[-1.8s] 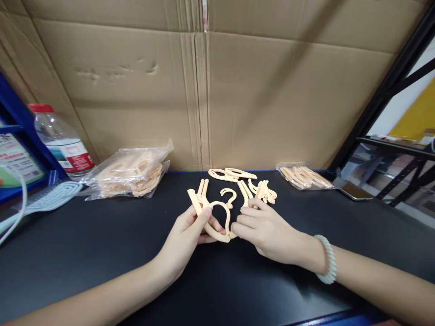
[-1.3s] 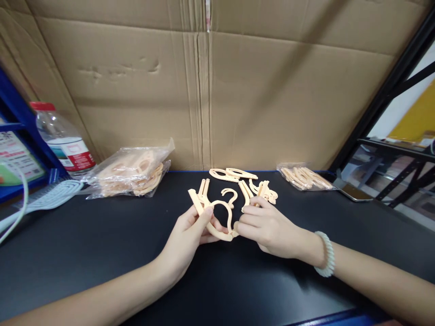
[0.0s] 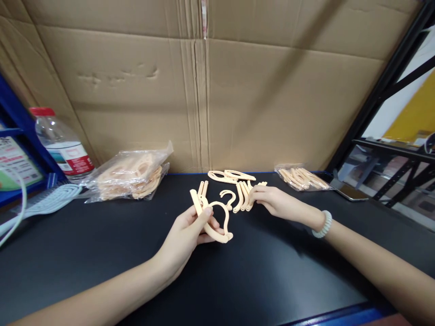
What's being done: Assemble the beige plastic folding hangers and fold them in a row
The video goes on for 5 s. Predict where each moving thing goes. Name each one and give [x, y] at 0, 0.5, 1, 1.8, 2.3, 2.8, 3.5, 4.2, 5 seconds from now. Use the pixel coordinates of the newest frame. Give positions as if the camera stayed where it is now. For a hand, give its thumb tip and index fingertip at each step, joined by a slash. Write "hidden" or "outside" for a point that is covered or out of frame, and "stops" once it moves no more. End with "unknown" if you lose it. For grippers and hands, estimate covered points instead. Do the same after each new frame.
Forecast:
beige folding hanger: [210, 227] [215, 229] [216, 225] [211, 232] [214, 236] [213, 238] [203, 228] [208, 227] [215, 227]
beige hanger extension piece: hidden hidden [230, 227] [253, 241] [257, 249] [252, 233] [263, 191] stops
beige hanger hook: [223, 206] [231, 228] [240, 253] [206, 254] [212, 262] [214, 267] [216, 212] [221, 208] [241, 225]
left hand: [215, 206]/[215, 220] [227, 221]/[225, 214] [220, 220]/[223, 204] [208, 228]/[224, 217] [216, 233]/[220, 232] [221, 227]/[220, 240] [203, 194]/[202, 204] [211, 201]/[207, 205] [227, 241]/[226, 244]
right hand: [260, 199]/[249, 209] [238, 239]/[230, 245] [239, 220]/[226, 207] [231, 222]/[234, 238] [233, 229]/[241, 246] [235, 231]/[246, 250] [263, 191]/[254, 195] [236, 242]/[222, 231] [232, 251]/[236, 244]

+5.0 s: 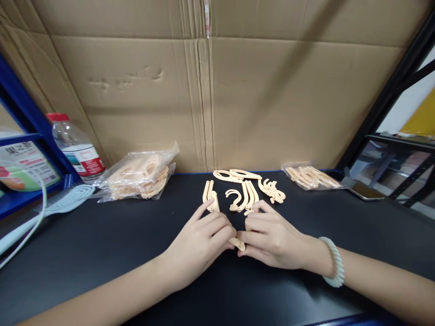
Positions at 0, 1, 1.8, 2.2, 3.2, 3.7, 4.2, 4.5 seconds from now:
beige folding hanger: [221, 226] [193, 200] [198, 194] [202, 193] stops
beige hanger hook: [247, 225] [245, 217] [236, 199] [226, 193] [232, 191] stops
left hand: [234, 241]/[233, 244] [208, 211]/[214, 217] [216, 220]/[225, 205] [220, 229]/[225, 207] [223, 226]/[226, 201] [220, 224]/[225, 204] [222, 236]/[233, 235] [222, 234]/[232, 235]
right hand: [239, 251]/[243, 244] [242, 224]/[237, 224] [235, 207]/[231, 206] [226, 199]/[226, 202] [249, 202]/[246, 198] [269, 194]/[263, 189] [252, 177]/[248, 171] [251, 171]/[247, 165]

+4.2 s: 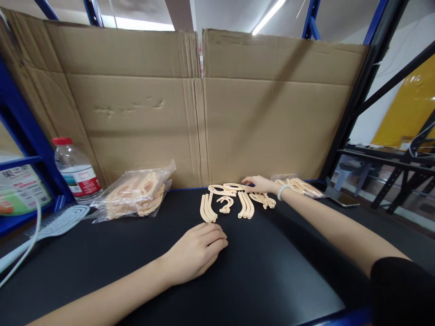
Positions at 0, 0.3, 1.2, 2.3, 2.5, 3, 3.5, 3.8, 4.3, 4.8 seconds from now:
beige folding hanger: [237, 187] [237, 183] [228, 223] [220, 259] [220, 261] [218, 262] [218, 263] stops
beige hanger extension piece: hidden hidden hidden [256, 232] [256, 231] [253, 227] [251, 224] [251, 224] [251, 224] [256, 231]
left hand: [219, 248]/[229, 247] [219, 245]/[228, 247] [218, 228]/[220, 229] [227, 236]/[232, 240] [227, 237]/[232, 243] [228, 238]/[230, 248] [230, 237]/[232, 247] [231, 239]/[232, 245] [230, 238]/[233, 245] [229, 238]/[226, 256]
right hand: [245, 190]/[242, 184] [244, 185]/[241, 179] [240, 220]/[236, 213] [234, 233]/[234, 229] [235, 233]/[232, 237] [234, 235]/[232, 235] [232, 235]/[232, 232] [233, 235]/[232, 232] [233, 235]/[232, 233] [240, 230]/[236, 241]

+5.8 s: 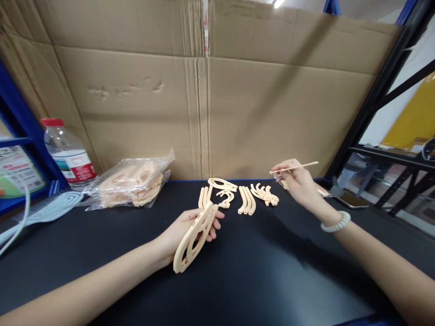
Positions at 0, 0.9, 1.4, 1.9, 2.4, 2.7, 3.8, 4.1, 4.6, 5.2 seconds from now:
beige folding hanger: [196, 238] [209, 242] [210, 241] [218, 237] [215, 231] [215, 228] [209, 221] stops
beige hanger extension piece: [294, 168] [270, 192] [264, 196] [264, 196] [264, 196] [264, 196] hidden hidden hidden hidden
beige curved hanger arm: hidden hidden [222, 246] [235, 232] [245, 234] [247, 232] [260, 204] [269, 187] [258, 197] [257, 200]
left hand: [218, 222]/[222, 219] [212, 219]/[218, 209] [207, 205]/[219, 207] [222, 220]/[225, 226] [218, 214]/[218, 222] [220, 217]/[221, 223] [210, 208]/[214, 212] stops
right hand: [280, 170]/[272, 173] [272, 185]/[268, 189] [227, 269]/[219, 260] [230, 252]/[228, 251] [235, 242]/[236, 248] [234, 241]/[236, 246] [246, 216]/[245, 225] [264, 190]/[262, 190] [262, 202]/[259, 207] [262, 206]/[259, 208]

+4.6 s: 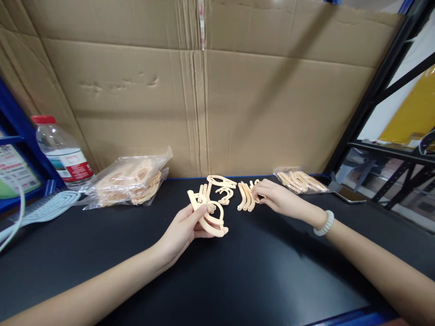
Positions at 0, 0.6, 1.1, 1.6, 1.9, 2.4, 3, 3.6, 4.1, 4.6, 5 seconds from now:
beige folding hanger: [209, 217] [210, 217] [210, 217] [211, 218] [210, 218] [213, 224] [216, 230] [210, 224] [210, 227] [210, 233] [210, 240]
beige hanger extension piece: hidden hidden hidden hidden hidden hidden hidden [244, 222] [246, 233] [249, 241] [247, 243]
beige hanger hook: hidden hidden hidden hidden hidden hidden [236, 229] [226, 255] [218, 263] [211, 259] [211, 269]
left hand: [211, 205]/[214, 209] [211, 205]/[215, 210] [211, 205]/[215, 210] [212, 205]/[216, 209] [213, 205]/[215, 210] [224, 218]/[220, 210] [225, 223]/[226, 210] [217, 217]/[217, 205] [211, 224]/[220, 209] [220, 229]/[219, 228] [221, 232]/[213, 238]
right hand: [262, 198]/[258, 203] [261, 202]/[258, 204] [259, 205]/[257, 210] [248, 212]/[240, 209] [249, 208]/[241, 206] [239, 235]/[220, 233] [237, 230]/[225, 221] [237, 211]/[231, 204] [233, 215]/[231, 221] [229, 223]/[234, 239] [228, 229]/[241, 245]

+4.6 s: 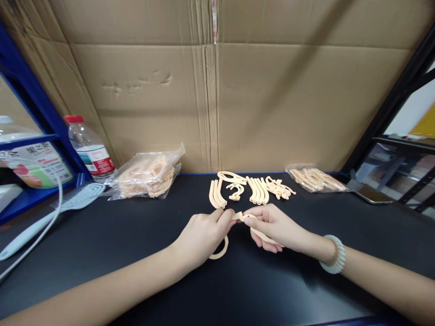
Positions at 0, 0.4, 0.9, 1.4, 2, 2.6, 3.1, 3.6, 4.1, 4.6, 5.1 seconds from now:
beige folding hanger: [222, 226] [222, 233] [222, 232] [209, 238] [218, 223] [218, 226] [220, 221] [219, 219] [219, 221] [218, 221] [211, 208]
beige hanger extension piece: [262, 235] [260, 237] [258, 226] [280, 187] [283, 184] [280, 187] stops
beige hanger hook: [223, 251] [223, 260] [224, 260] [227, 248] [235, 212] [237, 209] [250, 214] [253, 217] stops
left hand: [231, 222]/[230, 222] [232, 225]/[225, 231] [233, 224]/[225, 231] [229, 207]/[226, 219] [218, 197]/[218, 202] [224, 200]/[221, 203] [220, 200]/[219, 193] [235, 231]/[237, 232] [229, 230]/[232, 242] [227, 233]/[233, 245] [220, 220]/[228, 232]
right hand: [241, 217]/[245, 233] [240, 223]/[253, 239] [242, 222]/[256, 238] [268, 189]/[260, 191] [285, 183]/[272, 185] [243, 248]/[233, 231] [243, 237]/[241, 232] [244, 234]/[248, 234] [241, 244]/[244, 238] [240, 247]/[241, 244] [242, 234]/[242, 234]

